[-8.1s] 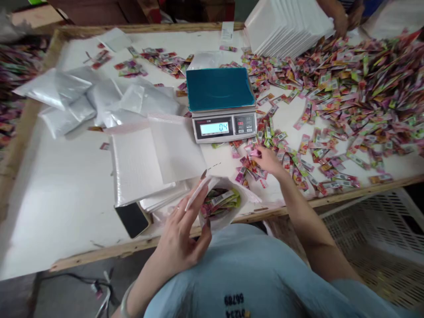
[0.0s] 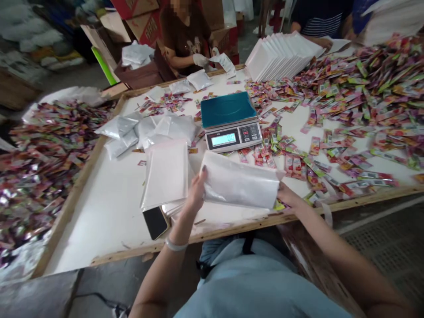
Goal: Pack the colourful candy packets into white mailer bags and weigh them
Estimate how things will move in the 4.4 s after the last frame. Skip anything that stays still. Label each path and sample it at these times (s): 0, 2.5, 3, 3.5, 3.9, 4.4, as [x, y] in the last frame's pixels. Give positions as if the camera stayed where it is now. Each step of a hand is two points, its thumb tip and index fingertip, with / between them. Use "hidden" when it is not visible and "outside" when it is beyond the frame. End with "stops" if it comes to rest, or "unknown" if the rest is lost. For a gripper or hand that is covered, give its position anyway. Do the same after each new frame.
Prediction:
white bubble mailer bag: [238, 183] hidden hidden [208, 200] [224, 195] [193, 197]
handful of colourful candy packets: hidden [291, 180] [307, 171] [306, 172] [233, 184] [190, 209]
right hand: [258, 188]/[259, 187] [291, 184]/[290, 176] [294, 178]/[302, 169] [295, 173]/[294, 173] [219, 188]/[223, 171] [276, 172]/[273, 163]

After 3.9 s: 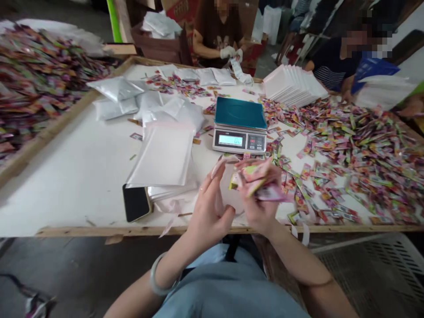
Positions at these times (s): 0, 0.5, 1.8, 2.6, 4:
white bubble mailer bag: [231, 190] [199, 183] [195, 170] stops
handful of colourful candy packets: [258, 179] [199, 193] hidden hidden hidden
bunch of colourful candy packets: hidden hidden [275, 199] [242, 231] [230, 210]
left hand: [225, 205]/[229, 164] [202, 195]/[194, 159] [192, 164]/[176, 139] [252, 228]/[244, 229] [247, 212]/[241, 215]
right hand: [243, 179]/[251, 165] [278, 183]/[276, 175] [278, 203]/[274, 198] [274, 191]/[278, 188] [277, 192]/[274, 187]

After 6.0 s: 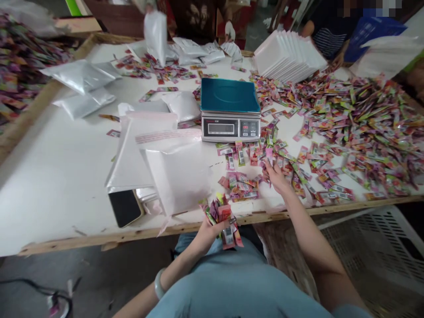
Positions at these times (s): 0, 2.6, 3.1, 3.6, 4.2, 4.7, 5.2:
white bubble mailer bag: [179, 172] [179, 172] [177, 216] [182, 218] [178, 214] [181, 207] [179, 206]
bunch of colourful candy packets: [223, 219] [247, 182] [190, 172] [191, 180] [176, 180] hidden hidden
left hand: [235, 221]/[231, 214] [182, 178]/[180, 159] [162, 220]/[170, 216] [155, 196]/[179, 182] [149, 188]/[167, 172] [149, 197]/[171, 172] [137, 200]/[161, 172]
right hand: [262, 160]/[259, 165] [238, 180]/[238, 177] [172, 201]/[172, 175] [173, 198]/[181, 174] [182, 199]/[183, 185] unknown

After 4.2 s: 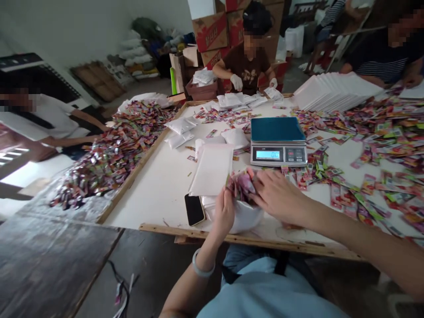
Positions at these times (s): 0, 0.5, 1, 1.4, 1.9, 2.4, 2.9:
white bubble mailer bag: [242, 212] [246, 206] [243, 207] [251, 200] [252, 202] [243, 200] [240, 198]
left hand: [231, 185]/[237, 178] [234, 189]/[242, 178] [227, 190]/[234, 177] [230, 189]/[235, 176] [242, 203]/[238, 210] [231, 185]/[227, 198] [230, 184]/[232, 181]

